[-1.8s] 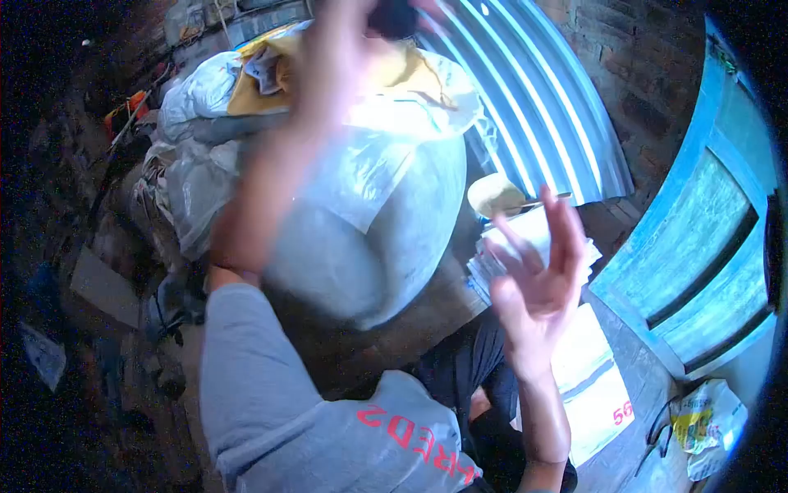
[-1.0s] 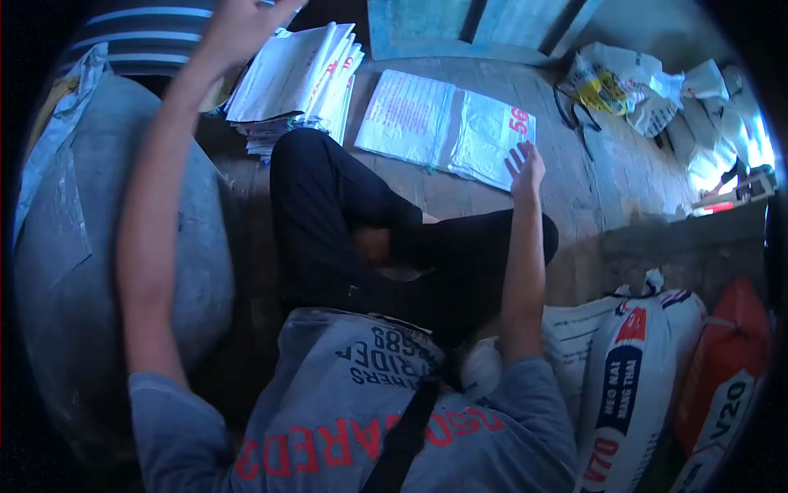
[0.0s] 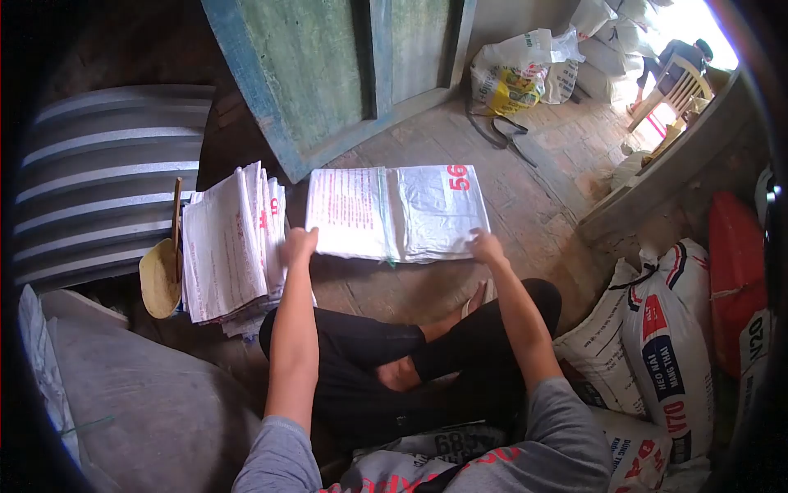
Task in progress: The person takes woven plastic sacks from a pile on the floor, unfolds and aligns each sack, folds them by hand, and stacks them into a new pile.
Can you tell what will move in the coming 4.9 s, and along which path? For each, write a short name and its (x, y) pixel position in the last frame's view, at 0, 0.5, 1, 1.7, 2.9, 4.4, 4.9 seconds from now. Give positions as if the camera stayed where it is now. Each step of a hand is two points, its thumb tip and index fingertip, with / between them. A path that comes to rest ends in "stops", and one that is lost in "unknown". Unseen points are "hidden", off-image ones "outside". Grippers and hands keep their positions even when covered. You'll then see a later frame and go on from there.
white woven sack with red 56 print: (394, 214) (396, 232) (403, 240) (414, 240) (401, 237) (530, 228) (526, 247)
left hand: (313, 235)/(306, 235) (396, 243)/(386, 233) (375, 260)/(360, 245) (402, 279)/(382, 251) (386, 237)/(371, 213) (380, 252)/(373, 250) (377, 241)/(372, 231)
right hand: (466, 244)/(471, 234) (419, 235)/(414, 248) (438, 245)/(440, 252) (456, 248)/(465, 228) (425, 243)/(435, 220) (550, 257)/(546, 253) (562, 292)/(557, 294)

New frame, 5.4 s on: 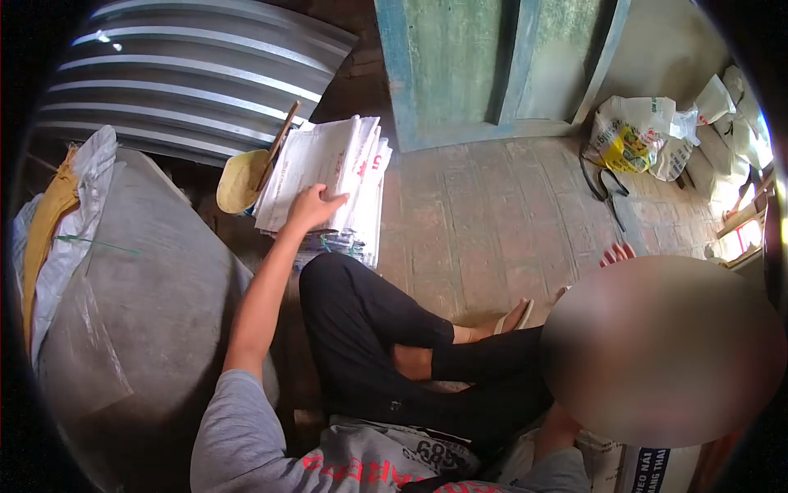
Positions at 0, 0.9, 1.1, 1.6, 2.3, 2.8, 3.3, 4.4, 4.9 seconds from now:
white woven sack with red 56 print: (592, 306) (611, 316) stops
white woven sack with red 550 print: (308, 170) (527, 194) (515, 225) (496, 217) (481, 227) (496, 240) (498, 233) (507, 249) (510, 243)
left hand: (339, 197)/(319, 185) (477, 217)/(466, 190) (492, 277)/(496, 247) (491, 261)/(488, 247) (358, 167)/(360, 166) (371, 161)/(370, 163) (363, 131)/(367, 131) (348, 169)/(346, 169) (367, 172)/(341, 167)
right hand: (623, 256)/(625, 243) (545, 235)/(559, 223) (514, 237)/(538, 222) (498, 243)/(505, 235) (611, 239)/(611, 242) (635, 272)/(652, 259) (668, 236)/(685, 217) (624, 322)/(619, 326) (632, 315)/(618, 316)

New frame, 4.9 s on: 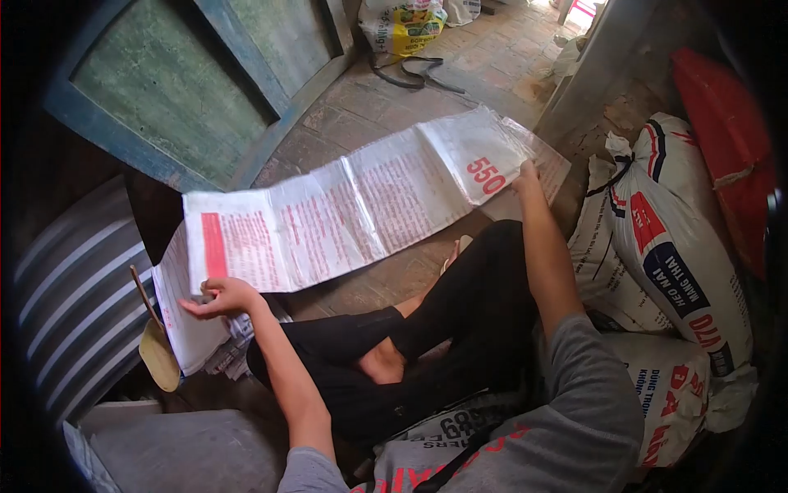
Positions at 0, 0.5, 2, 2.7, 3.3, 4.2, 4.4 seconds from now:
white woven sack with red 550 print: (359, 207) (372, 205) (386, 193) (368, 192) (341, 218) (336, 224) (335, 221)
left hand: (199, 284)/(181, 301) (475, 204)/(463, 182) (471, 203)/(456, 172) (440, 143)/(430, 131) (341, 274)/(342, 264) (267, 282)/(277, 283) (266, 285)/(273, 285)
right hand: (531, 152)/(521, 163) (515, 149)/(519, 154) (493, 134)/(496, 133) (467, 144)/(469, 143) (410, 209)/(403, 194) (415, 214)/(439, 179) (412, 226)/(437, 183)

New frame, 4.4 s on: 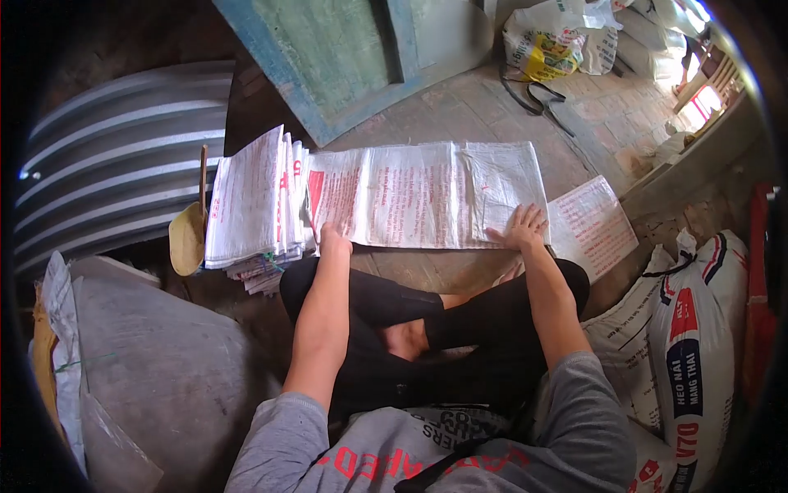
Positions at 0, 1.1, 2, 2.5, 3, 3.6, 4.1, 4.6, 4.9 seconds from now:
white woven sack with red 550 print: (421, 195) (459, 191) (452, 195) (420, 201) (449, 200) (450, 202) (524, 179) (591, 233) (589, 228)
left hand: (328, 221)/(333, 225) (400, 244)/(403, 227) (368, 218)/(364, 220) (349, 189)/(344, 181) (470, 271)/(481, 238) (412, 229)/(399, 234) (469, 181)/(465, 177) (538, 223)/(535, 218) (539, 215)/(533, 212)
right hand: (487, 231)/(524, 205) (480, 231)/(495, 197) (640, 328)/(681, 289) (467, 238)/(477, 228) (486, 209)/(493, 212) (484, 211)/(491, 214) (564, 182)/(564, 187) (598, 270)/(603, 277) (603, 258)/(609, 265)

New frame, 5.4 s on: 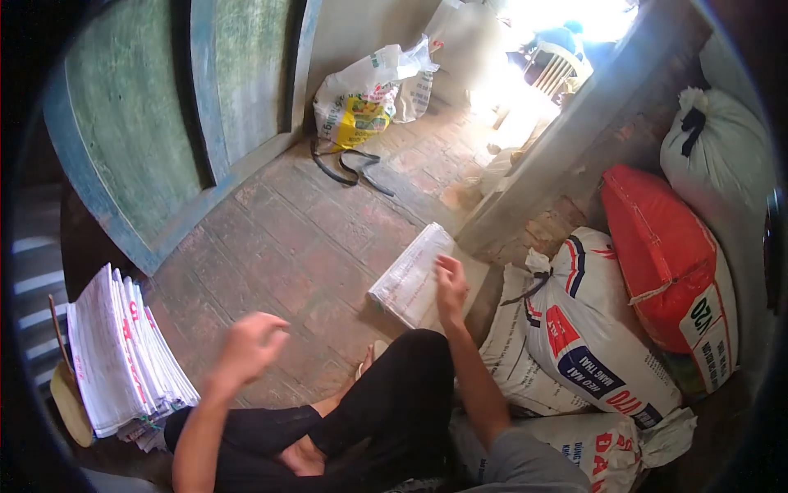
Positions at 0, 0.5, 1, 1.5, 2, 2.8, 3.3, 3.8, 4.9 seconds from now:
white woven sack with red SF print: (98, 351) (98, 345) (99, 339) (284, 303) (217, 312) (225, 328) (212, 315) (190, 338) (301, 304)
left hand: (282, 337)/(282, 326) (128, 347)/(111, 339) (115, 342)/(110, 337) (241, 340)/(254, 327) (150, 328)/(142, 318) (295, 350)/(268, 318) (148, 329)/(150, 319) (90, 374)/(90, 362) (262, 358)/(251, 349)
right hand: (439, 265)/(440, 257) (312, 281)/(307, 280) (311, 280)/(306, 277) (318, 284)/(288, 295) (306, 311)/(304, 315) (288, 323)/(283, 324) (290, 329)/(297, 337) (311, 293)/(333, 274) (279, 314)/(268, 324)

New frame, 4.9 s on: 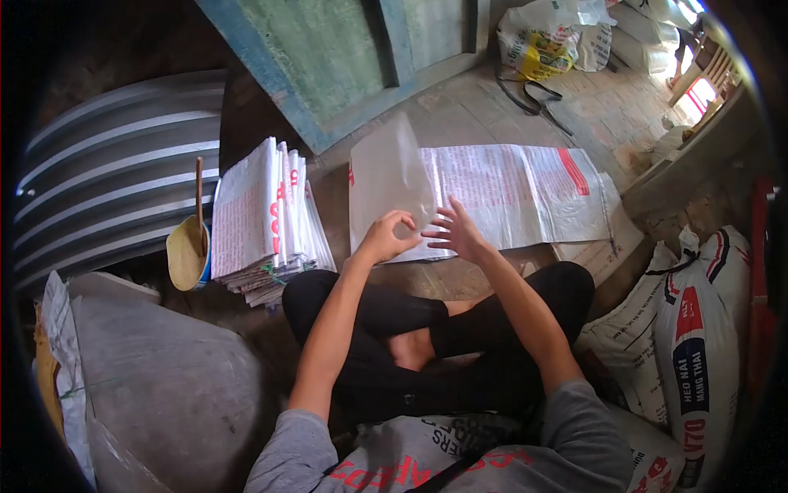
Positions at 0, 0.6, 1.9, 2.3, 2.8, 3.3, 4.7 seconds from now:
white woven sack with red SF print: (474, 197) (472, 200) (455, 200) (436, 204) (409, 201) (417, 201) (456, 202)
left hand: (418, 237)/(410, 227) (381, 181)/(366, 163) (319, 206)/(314, 208) (320, 203)/(314, 204) (317, 192)/(312, 194) (352, 166)/(347, 164) (438, 220)/(426, 194)
right hand: (449, 202)/(433, 212) (440, 238)/(446, 221) (545, 224)/(552, 246) (532, 194)/(540, 183) (460, 252)/(450, 234) (454, 257)/(451, 238) (474, 213)/(484, 191)

